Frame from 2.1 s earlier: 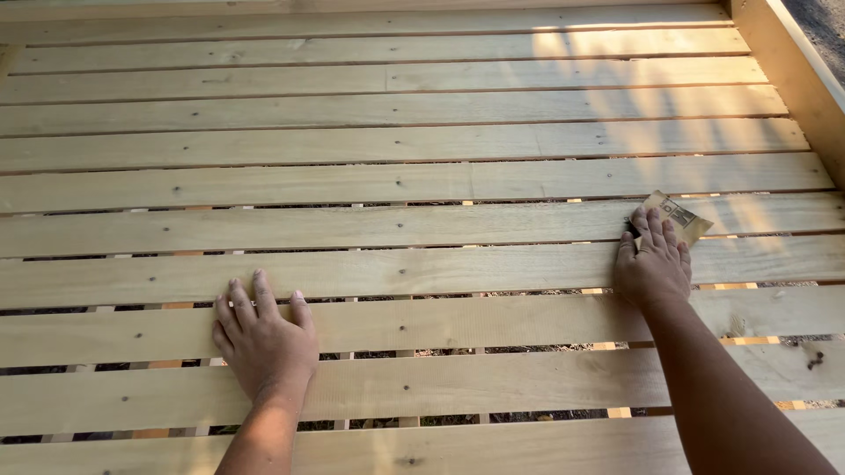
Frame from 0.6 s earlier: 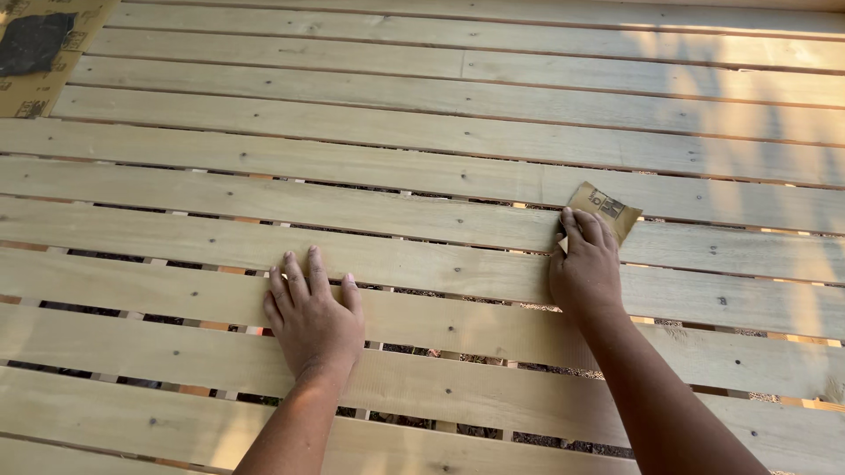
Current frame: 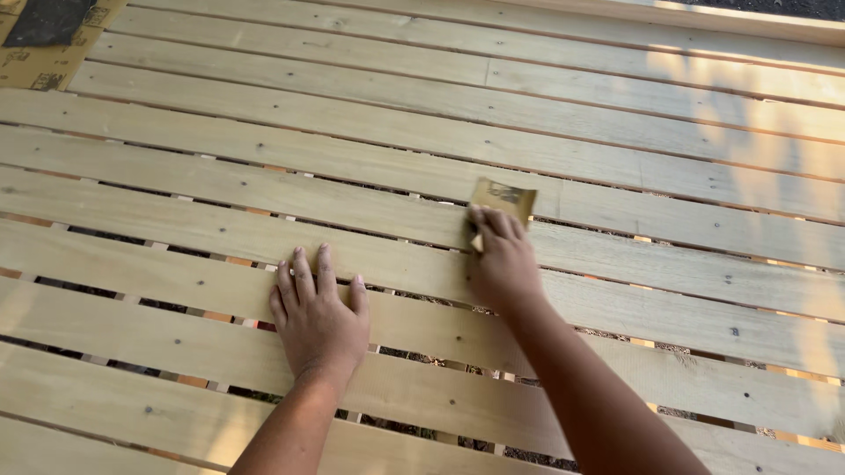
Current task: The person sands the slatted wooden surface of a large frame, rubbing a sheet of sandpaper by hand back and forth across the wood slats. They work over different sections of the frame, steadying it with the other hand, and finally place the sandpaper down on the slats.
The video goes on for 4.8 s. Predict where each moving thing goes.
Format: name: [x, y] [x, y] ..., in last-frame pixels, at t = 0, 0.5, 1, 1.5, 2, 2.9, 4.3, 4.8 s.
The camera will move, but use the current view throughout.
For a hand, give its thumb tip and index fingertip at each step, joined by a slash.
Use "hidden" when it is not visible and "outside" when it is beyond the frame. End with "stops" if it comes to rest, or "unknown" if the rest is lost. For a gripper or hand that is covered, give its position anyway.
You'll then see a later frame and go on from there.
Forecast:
small tan sandpaper sheet: [502, 208] [465, 185] [453, 181] [579, 209] [420, 209] [408, 254] [501, 248] [513, 251]
left hand: [358, 280]/[319, 245] [355, 277]/[320, 242] [357, 281]/[320, 245] [356, 279]/[319, 243] [350, 278]/[314, 241] [342, 272]/[308, 237] [349, 267]/[311, 233] [349, 267]/[312, 232]
right hand: [473, 248]/[476, 206] [444, 225]/[434, 183] [436, 226]/[427, 184] [548, 232]/[553, 202] [394, 248]/[401, 200] [396, 316]/[395, 262] [470, 294]/[477, 250] [469, 291]/[486, 247]

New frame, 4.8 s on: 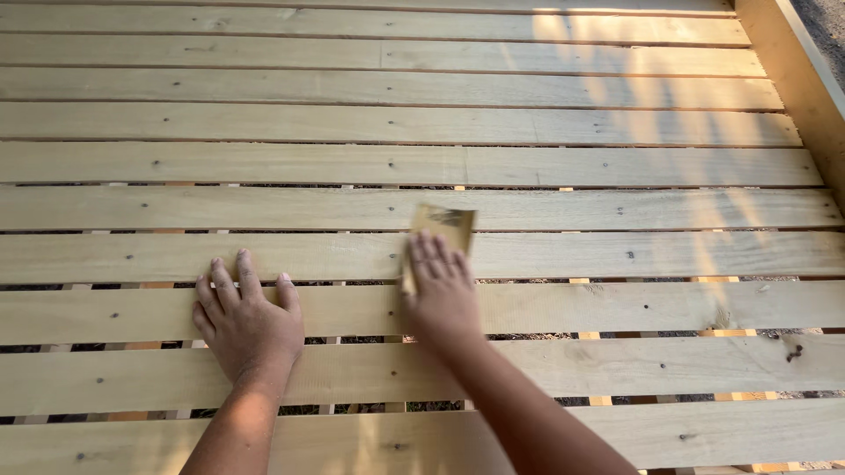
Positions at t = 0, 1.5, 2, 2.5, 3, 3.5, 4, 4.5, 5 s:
small tan sandpaper sheet: [441, 235] [634, 246] [398, 327] [395, 315] [583, 291] [280, 336] [613, 270] [300, 346] [542, 308]
left hand: [282, 279]/[238, 251] [298, 261]/[252, 237] [373, 354]/[400, 331] [373, 346]/[403, 327] [564, 329]/[599, 318] [293, 395]/[329, 360] [656, 309]/[688, 282] [302, 346]/[327, 314] [529, 328]/[568, 308]
right hand: [405, 281]/[416, 235] [592, 263]/[597, 226] [488, 362]/[504, 323] [609, 364]/[660, 344] [612, 367]/[664, 348] [615, 365]/[663, 345] [605, 372]/[657, 353] [615, 368]/[664, 347] [610, 373]/[661, 353]

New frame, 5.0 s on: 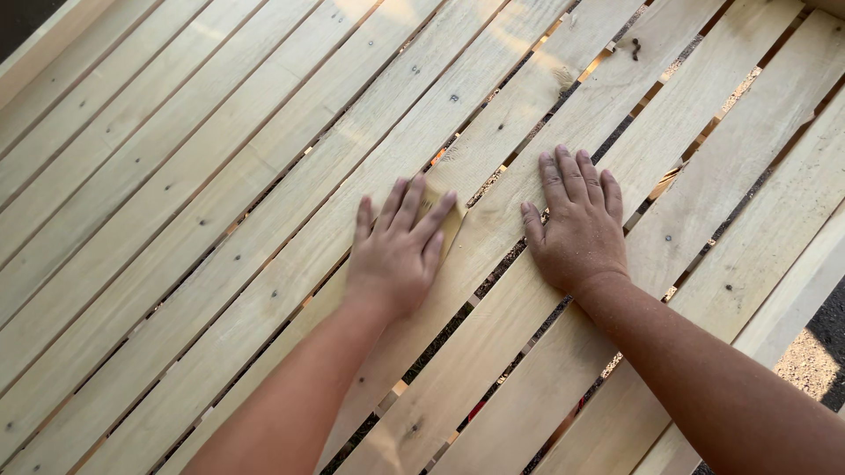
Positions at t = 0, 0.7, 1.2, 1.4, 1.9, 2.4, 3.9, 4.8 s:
small tan sandpaper sheet: [433, 211] [256, 421] [505, 121] [464, 166] [352, 291] [375, 265] [473, 167] [415, 211]
left hand: [438, 236]/[452, 191] [267, 445]/[280, 405] [507, 155]/[529, 127] [466, 204]/[484, 173] [348, 332]/[365, 297] [372, 307]/[387, 271] [468, 200]/[485, 170] [434, 257]/[421, 207]

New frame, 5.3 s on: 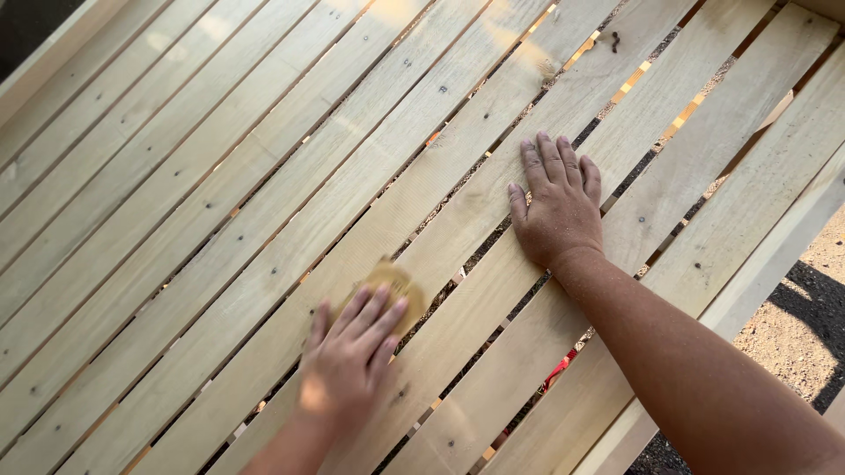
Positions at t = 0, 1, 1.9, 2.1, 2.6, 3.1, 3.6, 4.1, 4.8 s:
small tan sandpaper sheet: [388, 298] [526, 145] [321, 420] [428, 303] [535, 73] [444, 316] [457, 308] [540, 140] [469, 184]
left hand: [385, 346]/[393, 308] [536, 226]/[540, 175] [383, 395]/[384, 375] [459, 336]/[443, 289] [575, 83]/[554, 40] [461, 356]/[457, 307] [472, 352]/[478, 304] [570, 172]/[571, 123] [493, 218]/[496, 168]
right hand: [513, 188]/[528, 141] [627, 262]/[644, 213] [629, 264]/[641, 221] [658, 230]/[661, 192] [647, 238]/[653, 189] [655, 209]/[660, 177] [656, 216]/[678, 181] [659, 217]/[674, 182] [662, 222]/[677, 189]

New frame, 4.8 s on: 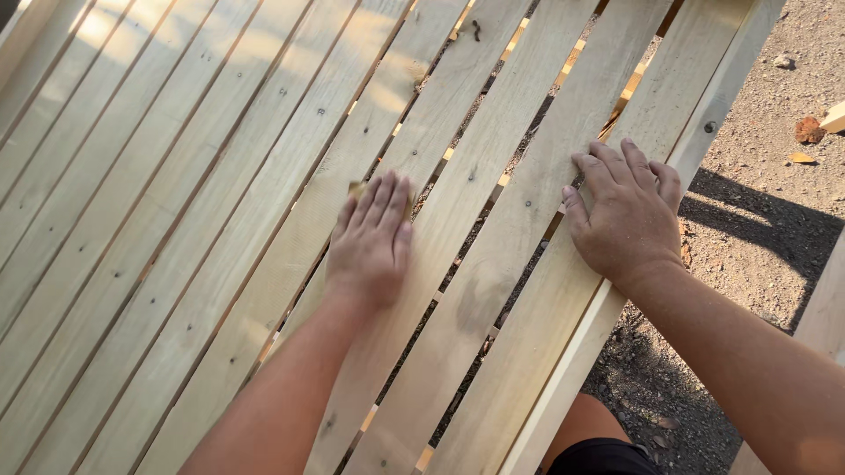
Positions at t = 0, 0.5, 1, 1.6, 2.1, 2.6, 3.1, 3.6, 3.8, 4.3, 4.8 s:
small tan sandpaper sheet: [378, 195] [340, 313] [370, 177] [304, 452] [343, 113] [371, 395] [482, 134] [487, 145] [490, 133] [485, 283] [499, 318]
left hand: [408, 223]/[402, 174] [362, 352]/[354, 303] [401, 199]/[393, 148] [335, 465]/[327, 421] [371, 119]/[354, 73] [397, 430]/[386, 376] [517, 155]/[511, 104] [513, 234]/[497, 176] [520, 187]/[516, 148] [483, 342]/[478, 340] [515, 367]/[533, 325]
right hand: [570, 193]/[581, 157] [572, 181]/[583, 150] [578, 190]/[584, 158] [575, 183]/[582, 153] [579, 193]/[588, 162] [574, 181]/[583, 152] [576, 188]/[583, 159] [583, 170]/[595, 132] [578, 171]/[591, 131] [618, 160]/[639, 116] [669, 196]/[685, 159]

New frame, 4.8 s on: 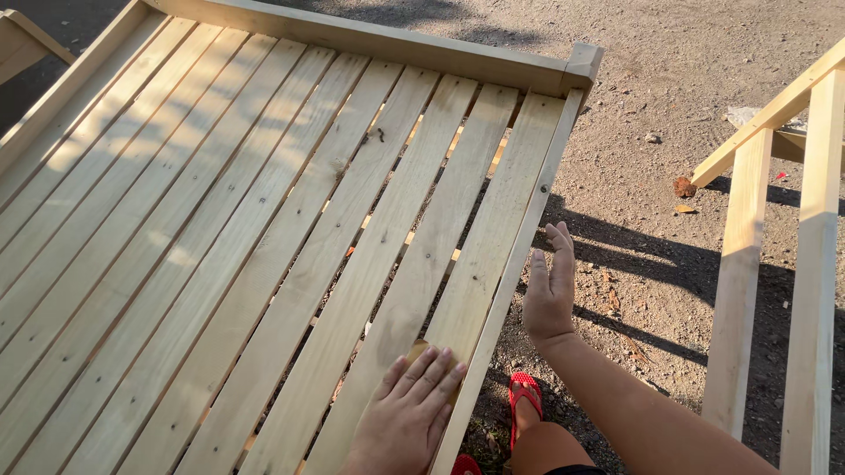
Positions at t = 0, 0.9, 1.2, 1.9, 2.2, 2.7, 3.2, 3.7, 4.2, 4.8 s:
small tan sandpaper sheet: [428, 362] [419, 303] [467, 210] [508, 165] [506, 172] [517, 142] [527, 122] [523, 138] [481, 250] [470, 270]
left hand: [446, 406]/[457, 364] [425, 306]/[407, 276] [478, 201]/[471, 171] [532, 183]/[536, 157] [531, 193]/[539, 161] [543, 162]/[551, 130] [550, 148]/[556, 121] [543, 161]/[553, 132] [480, 313]/[494, 259] [482, 331]/[484, 299]
right hand: [538, 243]/[546, 214] [529, 164]/[540, 122] [532, 160]/[545, 119] [558, 138]/[571, 124] [558, 144]/[569, 129] [558, 149]/[564, 131] [557, 150]/[565, 133] [558, 147]/[568, 132] [558, 140]/[567, 125] [559, 136]/[571, 118]

